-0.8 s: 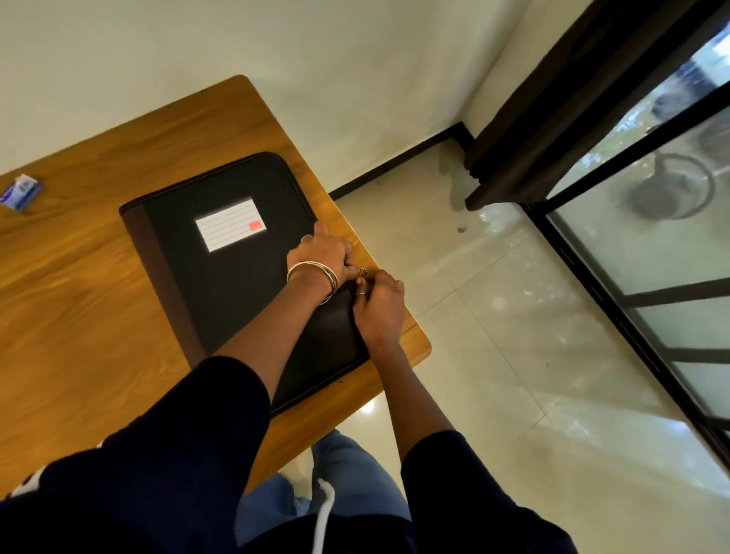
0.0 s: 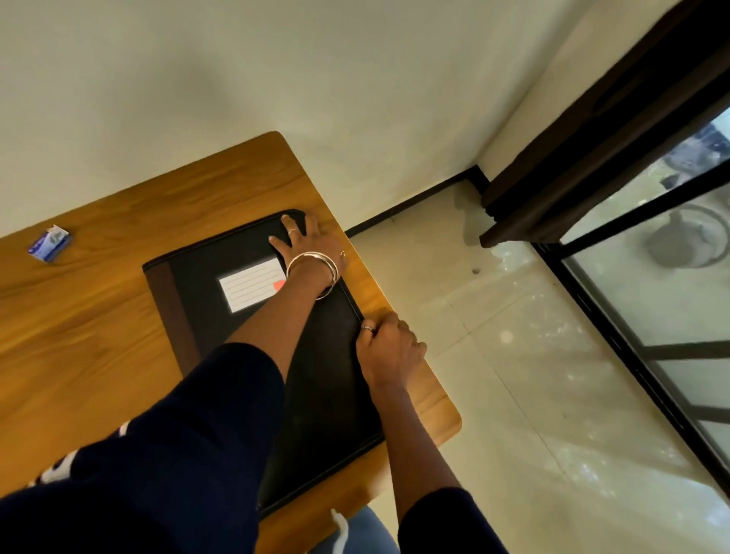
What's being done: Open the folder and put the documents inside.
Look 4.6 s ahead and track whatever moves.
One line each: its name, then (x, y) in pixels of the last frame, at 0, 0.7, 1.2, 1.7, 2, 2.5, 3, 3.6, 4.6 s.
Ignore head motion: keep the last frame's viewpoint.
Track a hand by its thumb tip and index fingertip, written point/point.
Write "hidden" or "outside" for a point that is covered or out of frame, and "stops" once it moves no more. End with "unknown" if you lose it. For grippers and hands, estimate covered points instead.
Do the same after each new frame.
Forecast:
black zip folder with brown spine: (274, 348) (286, 345) (298, 342) (284, 347) (284, 355) (293, 355) (285, 358) (270, 285) (269, 248)
left hand: (344, 260)/(332, 253) (322, 209)/(316, 209) (307, 200)/(296, 201) (207, 231)/(175, 248) (137, 261)/(135, 278) (129, 289)/(133, 308) (212, 376)/(192, 413) (186, 290)/(191, 307) (204, 383)/(186, 337)
right hand: (364, 310)/(373, 316) (328, 259)/(335, 266) (313, 245)/(320, 236) (307, 241)/(320, 243) (303, 243)/(315, 246) (304, 244)/(324, 236) (331, 314)/(375, 312) (299, 223)/(341, 239) (256, 300)/(257, 264)

